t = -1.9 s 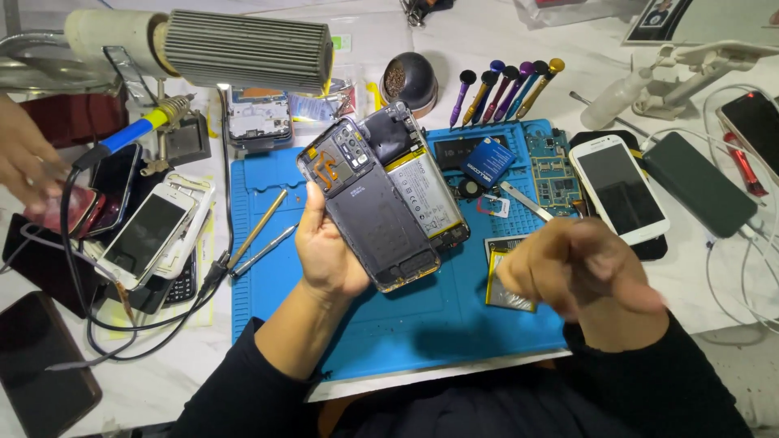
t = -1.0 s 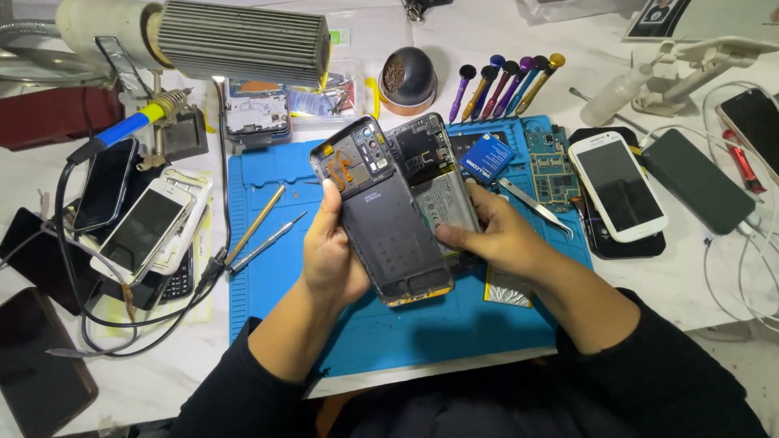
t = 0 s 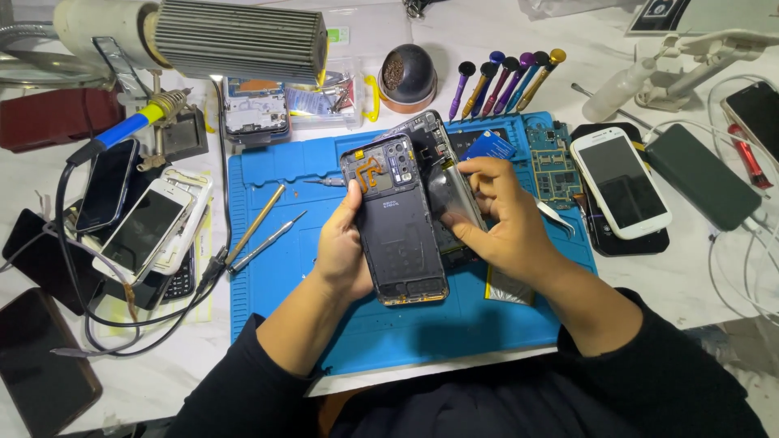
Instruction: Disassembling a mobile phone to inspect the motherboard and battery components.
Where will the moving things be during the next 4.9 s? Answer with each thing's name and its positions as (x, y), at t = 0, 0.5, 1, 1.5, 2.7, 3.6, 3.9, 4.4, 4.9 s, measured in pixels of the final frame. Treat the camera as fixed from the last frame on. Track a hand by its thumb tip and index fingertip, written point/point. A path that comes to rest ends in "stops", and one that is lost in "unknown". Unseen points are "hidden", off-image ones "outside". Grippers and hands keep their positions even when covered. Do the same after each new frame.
black phone back cover: (394, 220) (394, 225) (395, 220) (392, 222) (391, 223) (428, 257) (427, 257) (437, 248) (437, 248)
opened phone body with motherboard: (438, 189) (445, 195) (447, 192) (446, 192) (447, 194) (482, 151) (474, 156) (442, 183) (406, 227)
silver battery with green sticker: (455, 203) (455, 216) (460, 211) (459, 210) (453, 212) (484, 172) (478, 178) (449, 205) (418, 243)
left hand: (356, 184)/(406, 179) (354, 184)/(410, 181) (354, 185)/(410, 181) (351, 185)/(406, 181) (349, 181)/(415, 179) (423, 223)/(420, 187) (419, 219)/(427, 195) (422, 218)/(428, 178) (397, 203)/(417, 172)
right hand: (446, 217)/(461, 169) (447, 225)/(445, 160) (443, 220)/(451, 156) (452, 224)/(453, 165) (462, 200)/(466, 148) (506, 164)/(525, 119) (497, 171)/(517, 122) (466, 199)/(486, 139) (437, 236)/(436, 192)

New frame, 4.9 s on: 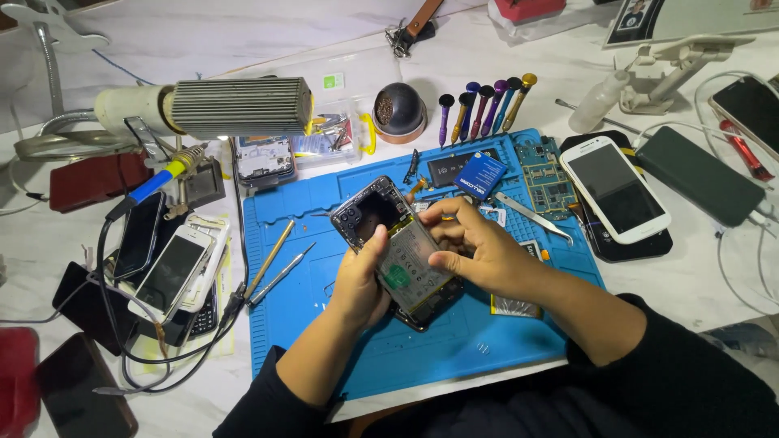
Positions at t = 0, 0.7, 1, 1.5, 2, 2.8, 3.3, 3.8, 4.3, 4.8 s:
opened phone body with motherboard: (399, 249) (368, 239) (370, 241) (373, 246) (423, 297) (429, 303) (360, 268) (368, 246) (387, 259) (408, 276)
silver battery with green sticker: (411, 264) (383, 251) (384, 253) (386, 259) hidden hidden (449, 241) (452, 232) (449, 228) (444, 251)
left hand: (388, 228)/(406, 198) (344, 216)/(375, 190) (346, 217)/(379, 192) (352, 223)/(387, 196) (434, 327)/(448, 260) (440, 340)/(473, 286) (364, 290)/(378, 221) (331, 215)/(375, 190) (363, 225)/(412, 215) (392, 230)/(428, 230)
right hand: (428, 256)/(424, 215) (497, 211)/(498, 198) (492, 219)/(491, 196) (415, 265)/(409, 256) (446, 237)/(404, 253) (434, 238)/(410, 261) (476, 210)/(437, 200) (466, 218)/(466, 192) (463, 214)/(471, 192) (451, 240)/(460, 214)

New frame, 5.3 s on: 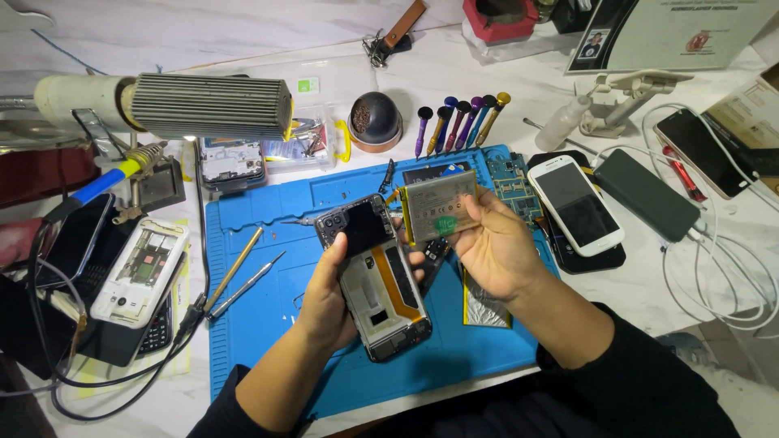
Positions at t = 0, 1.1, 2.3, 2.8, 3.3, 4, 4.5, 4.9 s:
opened phone body with motherboard: (372, 279) (347, 265) (369, 276) (372, 282) (351, 265) (342, 260) (343, 262) (352, 268)
silver battery with green sticker: (441, 207) (420, 215) (425, 227) (407, 260) (414, 232) (370, 275) (364, 279) (368, 286)
left hand: (346, 242)/(398, 226) (303, 231)/(363, 200) (347, 237)/(389, 226) (351, 234)/(396, 236) (318, 235)/(359, 208) (296, 237)/(337, 197) (299, 244)/(339, 201) (312, 248)/(362, 211)
right hand: (468, 196)/(464, 188) (424, 236)/(429, 200) (435, 229)/(455, 191) (419, 258)/(429, 215) (422, 241)/(444, 199) (383, 326)/(382, 240) (374, 331)/(375, 249) (372, 340)/(372, 256)

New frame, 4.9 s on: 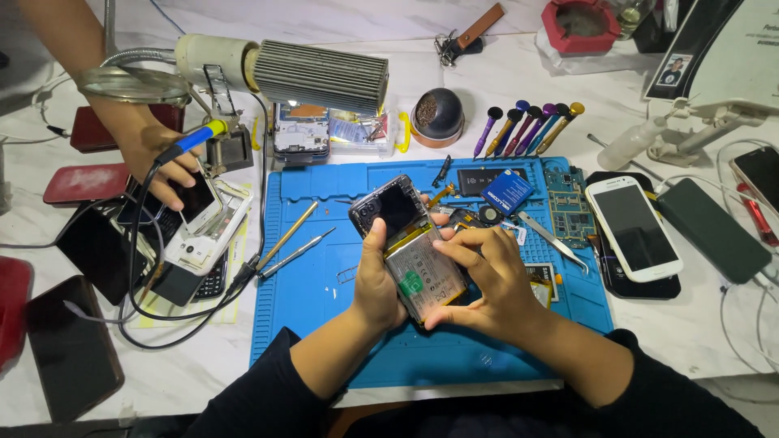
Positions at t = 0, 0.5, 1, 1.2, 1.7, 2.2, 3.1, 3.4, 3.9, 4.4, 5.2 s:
opened phone body with motherboard: (410, 251) (412, 253) (403, 234) (412, 235) (413, 239) (435, 263) (447, 272) (441, 265) stops
silver battery with green sticker: (425, 270) (427, 271) (414, 249) (423, 249) (424, 254) (444, 283) (457, 298) (452, 290) (450, 290) (451, 290) (461, 287)
left hand: (377, 225)/(427, 198) (379, 225)/(434, 201) (385, 212)/(401, 180) (391, 211)/(403, 179) (396, 210)/(424, 189) (441, 237)/(450, 224) (480, 282)/(475, 240) (448, 243)/(453, 234) (444, 245)/(456, 235) (438, 242)/(456, 232) (453, 266)/(456, 243)
right hand: (420, 322)/(435, 241) (448, 280)/(474, 214) (452, 274)/(463, 222) (460, 270)/(469, 219) (452, 278)/(457, 237) (461, 264)/(455, 232) (467, 259)/(465, 237) (464, 261)/(464, 246) (463, 260)/(468, 250) (461, 260)/(465, 245) (468, 262)/(471, 262)

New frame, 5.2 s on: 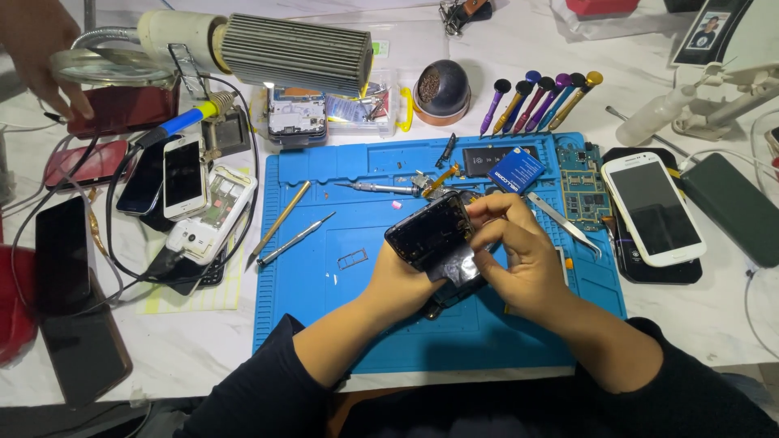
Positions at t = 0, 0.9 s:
right hand: (467, 246)/(470, 246) (460, 243)/(458, 225)

